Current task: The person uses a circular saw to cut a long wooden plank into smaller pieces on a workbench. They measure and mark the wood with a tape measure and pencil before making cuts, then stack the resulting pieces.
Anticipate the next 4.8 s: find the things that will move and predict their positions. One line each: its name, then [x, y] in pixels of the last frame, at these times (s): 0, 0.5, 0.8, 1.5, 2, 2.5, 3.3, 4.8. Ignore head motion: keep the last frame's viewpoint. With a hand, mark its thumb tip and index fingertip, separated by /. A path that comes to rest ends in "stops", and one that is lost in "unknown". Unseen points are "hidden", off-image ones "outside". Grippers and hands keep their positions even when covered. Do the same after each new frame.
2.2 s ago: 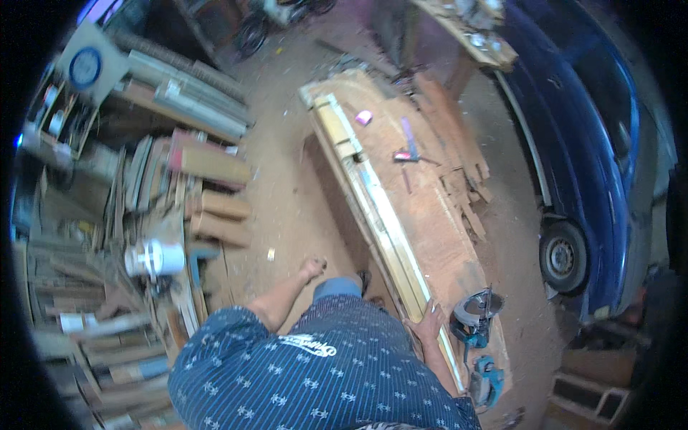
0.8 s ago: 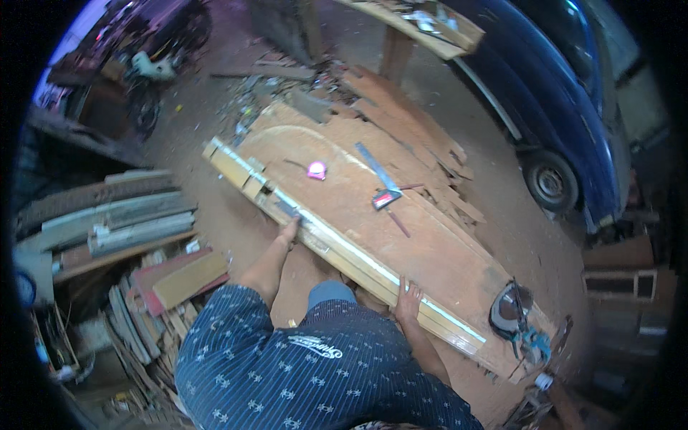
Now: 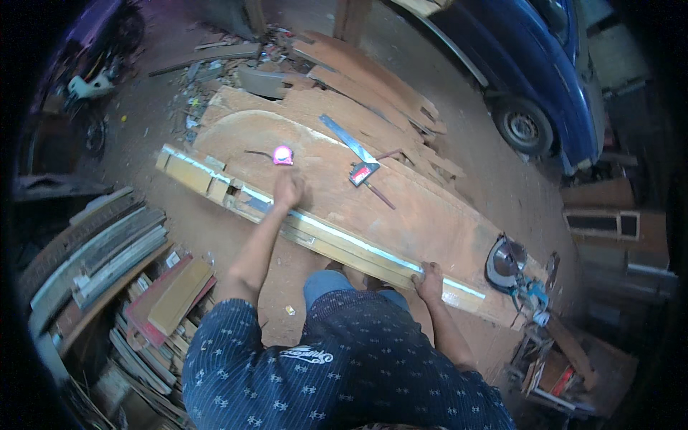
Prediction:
pink tape measure: [283, 155] [300, 165] [384, 227] [396, 263] [366, 256] [340, 244] [342, 234] [339, 238]
dark pencil: hidden hidden hidden hidden hidden hidden [471, 219] [421, 264]
left hand: [305, 179]/[300, 173] [306, 174]/[295, 160] [378, 233]/[372, 217] [399, 272]/[399, 260] [369, 261]/[364, 255] [341, 249]/[340, 245] [341, 238]/[337, 230] [337, 237]/[332, 226]
right hand: [414, 280]/[425, 266] [407, 294]/[420, 285] [391, 240]/[396, 234] [474, 299]/[473, 296] [474, 290]/[477, 287] [429, 28]/[432, 22] [472, 206]/[472, 206] [407, 263]/[407, 260]

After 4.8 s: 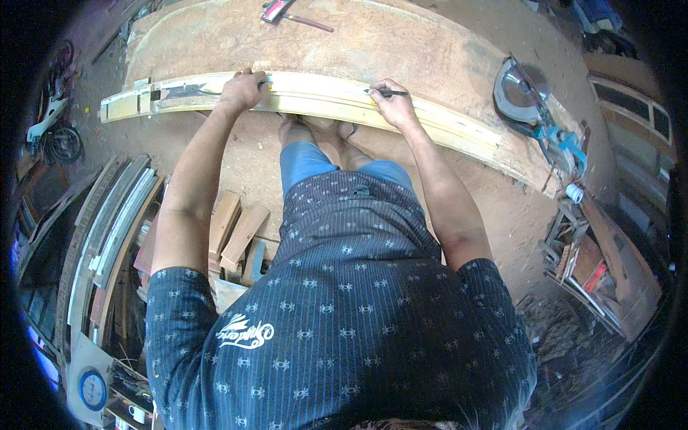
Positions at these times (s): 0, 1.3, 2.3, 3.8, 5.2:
long yellow wooden plank: [306, 97] [306, 97] [291, 84] [284, 91] [260, 67]
pink tape measure: [261, 85] [249, 156] [220, 79] [215, 73] hidden
dark pencil: [391, 92] [434, 56] [221, 66] [217, 72] hidden
left hand: [267, 87]/[262, 78] [265, 139]/[264, 140] [180, 102]/[193, 101] [156, 105]/[169, 95] [171, 69]/[169, 92]
right hand: [369, 93]/[371, 91] [401, 58]/[390, 47] [215, 73]/[223, 75] [208, 81]/[220, 73] unknown

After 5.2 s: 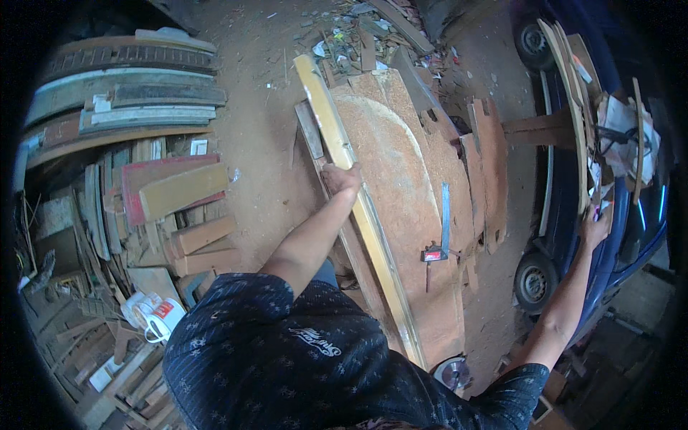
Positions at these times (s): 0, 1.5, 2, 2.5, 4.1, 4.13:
long yellow wooden plank: [363, 210] [355, 248] [350, 241] [353, 257] [389, 322] [389, 322]
teal circular saw: [453, 375] [453, 375] [453, 375] [453, 375] outside outside
left hand: [358, 166]/[330, 166] [336, 190]/[338, 191] [332, 192]/[328, 194] [327, 208]/[321, 211] [362, 304]/[394, 296] [362, 303]/[394, 295]
right hand: [592, 203]/[603, 212] [399, 304]/[408, 298] [577, 198]/[581, 191] [526, 236]/[542, 231] outside/[404, 429] outside

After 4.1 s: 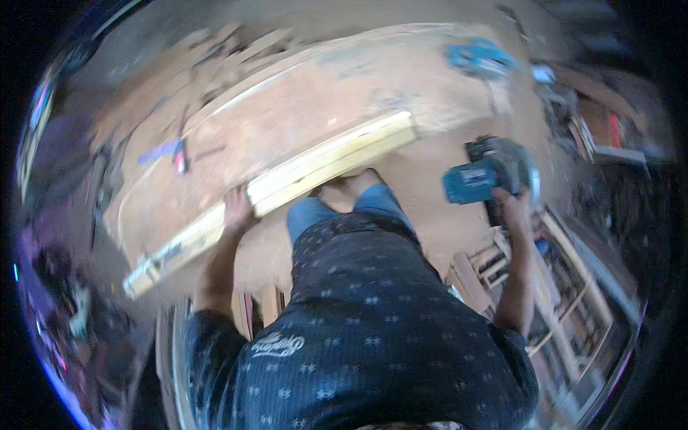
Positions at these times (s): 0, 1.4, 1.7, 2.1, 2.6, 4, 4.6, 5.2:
long yellow wooden plank: [274, 188] [456, 113] [456, 113] [456, 113] [456, 113] [441, 123] [484, 104] [487, 105]
teal circular saw: [495, 177] [526, 218] [531, 219] [534, 213] [532, 212] [532, 203] stops
blue electric planer: [479, 58] [479, 58] [486, 63] [494, 47] [482, 36] [409, 57] stops
left hand: [258, 219]/[243, 183] [461, 78]/[462, 48] [482, 56]/[478, 39] [497, 42]/[496, 30] [478, 33]/[472, 16] [401, 149]/[396, 110] [480, 120]/[482, 87] [471, 113]/[449, 89]
right hand: [496, 188]/[499, 183] [514, 227]/[512, 228] [516, 230]/[514, 229] [520, 231]/[517, 232] [524, 231]/[522, 231] [535, 206]/[534, 209] [535, 216]/[533, 217] [534, 210]/[532, 212]

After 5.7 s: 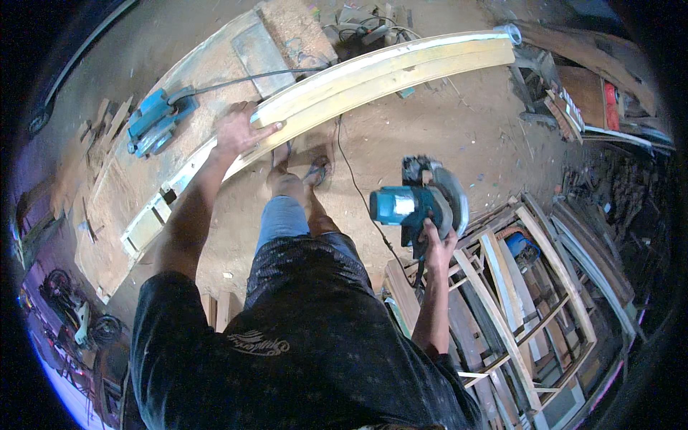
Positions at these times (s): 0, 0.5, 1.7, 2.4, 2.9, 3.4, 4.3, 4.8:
long yellow wooden plank: [285, 113] [299, 105] [289, 115] [286, 116] [268, 128] [238, 141] [207, 114] [205, 115]
teal circular saw: [423, 204] [395, 145] [377, 118] [367, 98] [363, 87] [356, 70] [407, 237] [388, 202]
left hand: [276, 126]/[253, 108] [268, 95]/[254, 100] [264, 102]/[258, 101] [263, 103]/[257, 108] [261, 103]/[257, 105] [256, 100]/[248, 106] [228, 99]/[217, 86] [227, 121]/[207, 109]
right hand: [427, 221]/[428, 220] [394, 185]/[401, 172] [377, 156]/[385, 143] [366, 129]/[374, 125] [352, 115]/[362, 102] [340, 94]/[354, 74] [405, 249]/[409, 245] [386, 203]/[392, 201]

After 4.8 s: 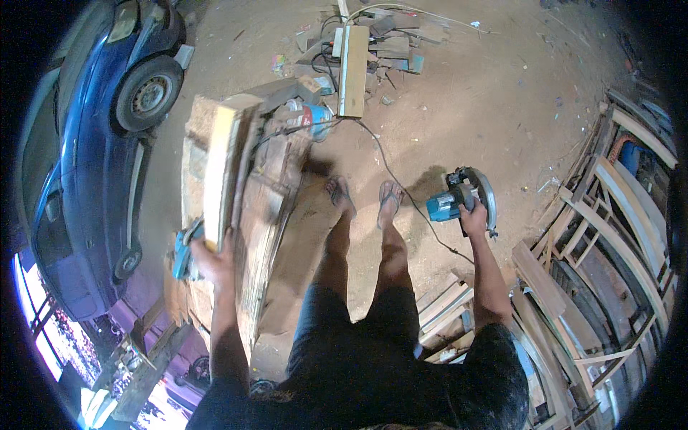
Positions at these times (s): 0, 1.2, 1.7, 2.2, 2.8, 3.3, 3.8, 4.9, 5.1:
long yellow wooden plank: [220, 231] [266, 213] [252, 222] [237, 278] [237, 278] [237, 278] [237, 278] [237, 278] [235, 287]
short yellow wooden plank piece: [353, 71] [355, 69] [258, 105] [229, 244] [237, 214] [248, 206] [250, 200] [250, 183] [250, 183]
teal circular saw: [464, 202] [432, 164] stops
left hand: [228, 233]/[205, 236] [269, 243]/[234, 229] [242, 220]/[224, 209] [248, 261]/[257, 251] [252, 255]/[248, 253] [239, 253]/[243, 250] [243, 249]/[245, 248] [265, 319]/[277, 316] [230, 327]/[235, 324]
right hand: [460, 206]/[469, 198] [356, 84]/[365, 88] [445, 160]/[457, 136] [281, 158]/[281, 122] [275, 92]/[304, 67] [277, 78]/[305, 66] [272, 74]/[305, 51] [317, 95]/[340, 63] [315, 190]/[333, 156]

